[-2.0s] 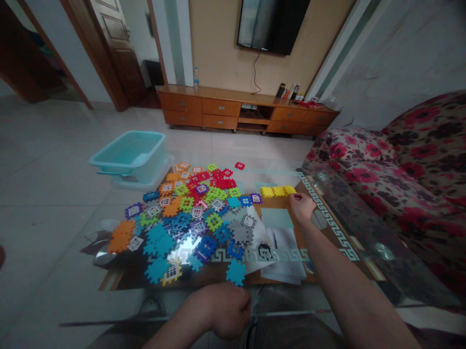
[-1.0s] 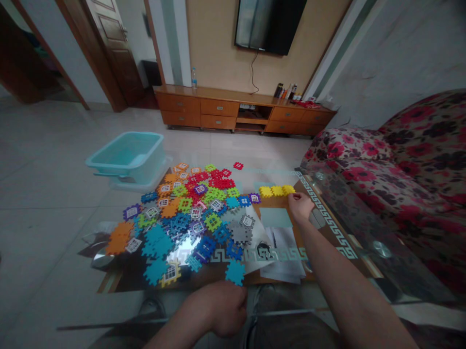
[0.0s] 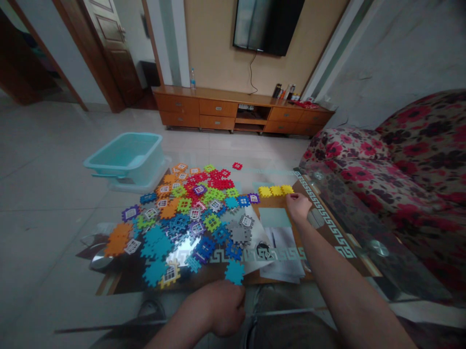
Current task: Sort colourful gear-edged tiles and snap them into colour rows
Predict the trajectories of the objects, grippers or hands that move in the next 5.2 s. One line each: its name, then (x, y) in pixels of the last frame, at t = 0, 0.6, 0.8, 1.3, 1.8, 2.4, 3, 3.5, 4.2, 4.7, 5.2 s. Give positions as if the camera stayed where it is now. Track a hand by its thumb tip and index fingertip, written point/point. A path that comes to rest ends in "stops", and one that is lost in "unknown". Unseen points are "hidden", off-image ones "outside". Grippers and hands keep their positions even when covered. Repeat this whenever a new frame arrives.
left hand: (240, 311)/(238, 321) (241, 313)/(240, 317) (241, 313)/(239, 318) (234, 305)/(228, 308) (195, 257)/(194, 256) (202, 258)/(199, 256) (206, 263)/(204, 262) (170, 245)/(169, 230) (159, 232)/(162, 229) (170, 240)/(168, 229) (182, 235)/(178, 228)
right hand: (290, 195)/(289, 196) (289, 196)/(289, 197) (289, 197)/(290, 197) (289, 205)/(287, 202) (244, 239)/(242, 225) (234, 246)/(227, 227) (232, 242)/(228, 226) (236, 246)/(229, 230) (233, 241)/(230, 228) (245, 243)/(239, 225) (239, 243)/(236, 229)

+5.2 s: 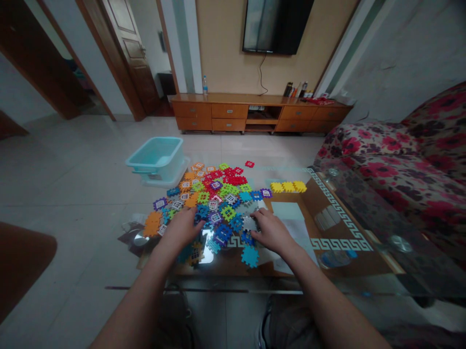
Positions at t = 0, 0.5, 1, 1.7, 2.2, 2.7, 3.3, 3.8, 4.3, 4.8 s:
grey gear-edged tile: (249, 224) (228, 222) (224, 212) (223, 213) (227, 215) (230, 216) (235, 222) (239, 230) (240, 230) (230, 222)
grey gear-edged tile: hidden hidden (248, 217) (250, 217) (250, 215) (247, 213) (241, 222) (241, 230) (241, 230) (231, 222)
left hand: (204, 221)/(200, 216) (231, 224)/(231, 221) (222, 206)/(225, 210) (219, 212)/(223, 208) (224, 212)/(227, 209) (225, 214)/(230, 213) (238, 215)/(239, 217) (241, 220)/(237, 225) (243, 222)/(236, 223) (230, 212)/(224, 212)
right hand: (253, 230)/(250, 219) (231, 233)/(233, 220) (267, 213)/(264, 214) (261, 231)/(257, 217) (252, 223)/(250, 204) (245, 225)/(250, 206) (245, 231)/(239, 212) (242, 242)/(236, 221) (241, 240)/(236, 218) (244, 225)/(244, 203)

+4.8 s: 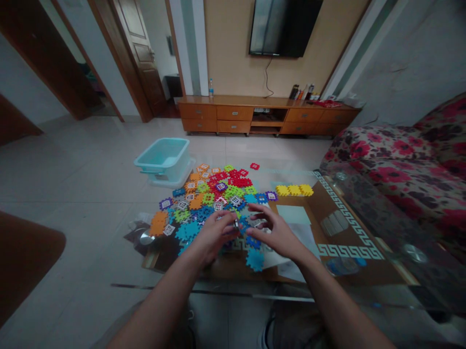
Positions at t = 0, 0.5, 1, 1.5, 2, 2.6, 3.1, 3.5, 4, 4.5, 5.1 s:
grey gear-edged tile: (236, 224) (188, 201) (185, 201) (185, 200) (199, 205) (233, 223) (235, 222) (235, 221) (236, 221) stops
grey gear-edged tile: (237, 224) (189, 200) (187, 200) (186, 199) (201, 204) (234, 222) (235, 221) (236, 220) (236, 220) stops
grey tile with white window insert: hidden (260, 228) (250, 233) (239, 233) (239, 233) hidden hidden hidden hidden hidden hidden
left hand: (236, 214)/(230, 214) (187, 193)/(184, 190) (184, 192)/(181, 190) (183, 191)/(181, 189) (200, 195)/(197, 191) (236, 213)/(231, 205) (238, 215)/(234, 206) (239, 216)/(235, 206) (239, 215)/(236, 206) stops
right hand: (250, 228)/(250, 206) (259, 229)/(263, 214) (246, 237)/(248, 221) (239, 238)/(237, 224) (240, 227)/(239, 222) (232, 228)/(231, 229) (235, 225)/(233, 225) stops

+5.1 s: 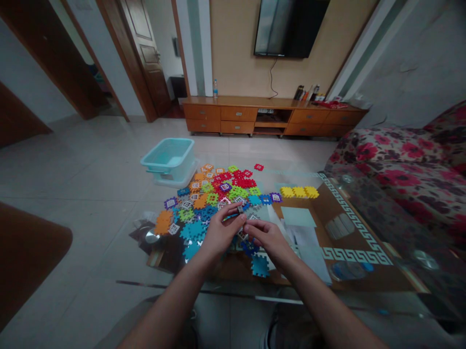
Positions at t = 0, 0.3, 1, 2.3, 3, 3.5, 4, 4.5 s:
grey gear-edged tile: (244, 220) (245, 220) (281, 206) (293, 203) stops
grey gear-edged tile: (245, 219) (246, 220) (281, 204) (293, 201) stops
right hand: (243, 226)/(241, 224) (243, 227)/(241, 225) (281, 208)/(284, 209) (289, 208)/(297, 209) stops

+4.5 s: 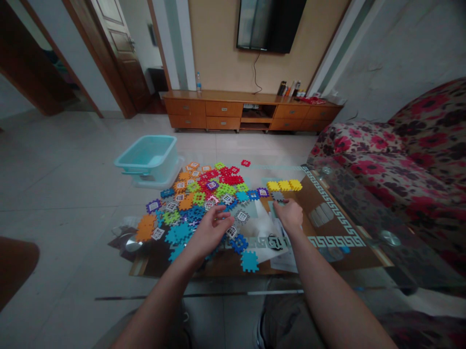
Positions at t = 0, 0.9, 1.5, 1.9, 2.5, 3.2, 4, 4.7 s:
left hand: (235, 216)/(228, 210) (199, 203)/(195, 195) (195, 234)/(192, 224) (198, 236)/(193, 224) (198, 238)/(193, 224) (179, 210)/(167, 201) (179, 208)/(173, 200) (184, 204)/(181, 200)
right hand: (276, 203)/(284, 202) (277, 209)/(283, 211) (230, 229)/(232, 219) (229, 229)/(230, 219) (228, 230)/(229, 219) (238, 219)/(234, 212) stops

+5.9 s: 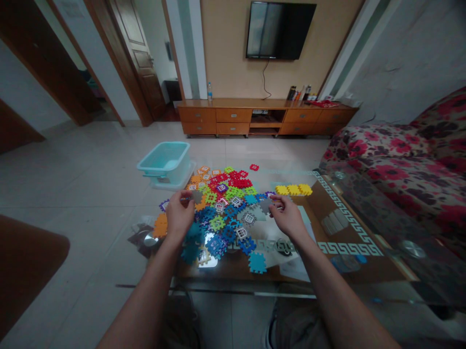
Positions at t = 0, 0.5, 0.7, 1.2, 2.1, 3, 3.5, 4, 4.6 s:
grey gear-edged tile: (266, 205) (273, 197) (271, 196) (261, 210) (243, 213) (240, 215) (240, 218) (240, 218) (241, 214)
grey gear-edged tile: (196, 197) (217, 203) (211, 201) (205, 200) (237, 213) (238, 215) (238, 218) (238, 218) (238, 214)
left hand: (192, 201)/(191, 193) (216, 203)/(213, 202) (212, 201)/(210, 198) (206, 201)/(204, 197) (242, 220)/(240, 208) (242, 232)/(240, 208) (242, 231)/(241, 209) (240, 229)/(241, 208) (240, 225)/(235, 206)
right hand: (270, 205)/(270, 198) (274, 198)/(279, 193) (274, 198)/(278, 195) (263, 205)/(263, 205) (245, 210)/(244, 207) (243, 223)/(241, 206) (242, 226)/(241, 210) (242, 227)/(240, 211) (245, 215)/(243, 210)

